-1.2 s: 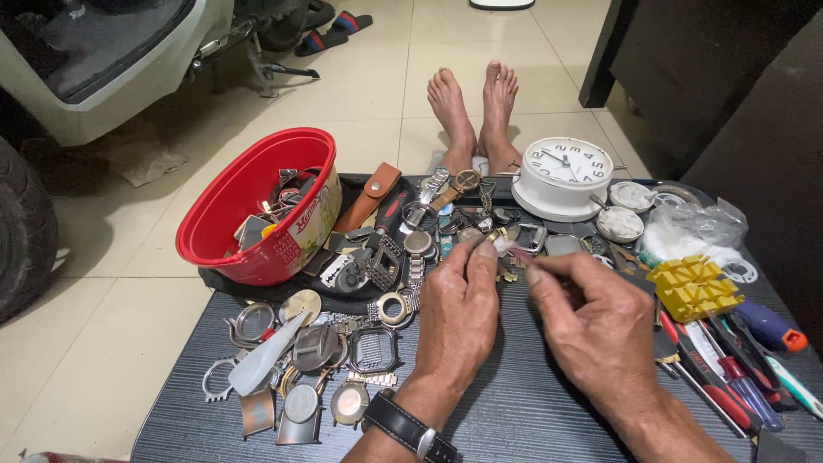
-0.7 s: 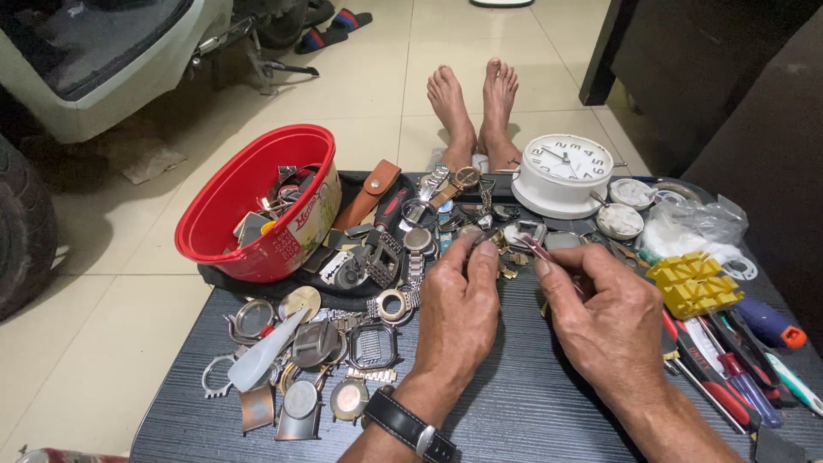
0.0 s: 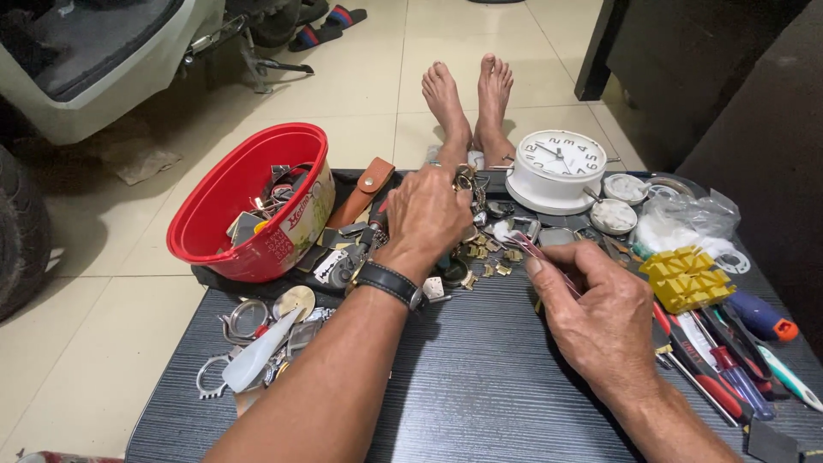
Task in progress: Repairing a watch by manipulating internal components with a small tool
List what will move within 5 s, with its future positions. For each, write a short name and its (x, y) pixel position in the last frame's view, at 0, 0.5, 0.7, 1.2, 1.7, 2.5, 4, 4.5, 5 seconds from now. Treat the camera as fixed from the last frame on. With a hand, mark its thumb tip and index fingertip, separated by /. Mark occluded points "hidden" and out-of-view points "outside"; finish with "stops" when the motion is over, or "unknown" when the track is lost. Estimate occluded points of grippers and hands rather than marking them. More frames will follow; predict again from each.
left hand: (458, 196)/(457, 149) (467, 185)/(473, 177) (482, 201)/(487, 201) (484, 219)/(481, 213) (488, 185)/(487, 202) (477, 238)/(487, 219) (479, 251)/(484, 239) (482, 251)/(491, 238) (469, 246)/(473, 228)

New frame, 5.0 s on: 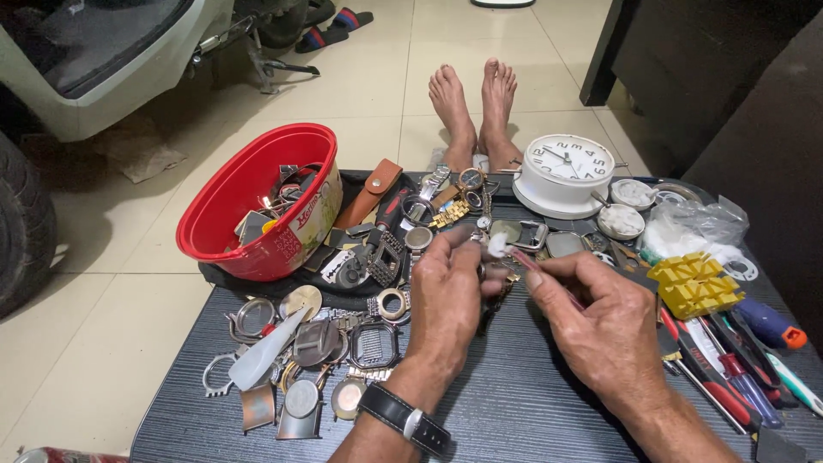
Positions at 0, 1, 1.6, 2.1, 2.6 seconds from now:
red tweezers with cotton wad: (526, 262) (506, 281) stops
left hand: (475, 248)/(478, 230) (473, 260)/(476, 220) (476, 271)/(469, 221) (475, 268)/(473, 223) (479, 287)/(475, 225)
right hand: (535, 284)/(536, 277) (516, 301)/(509, 288) stops

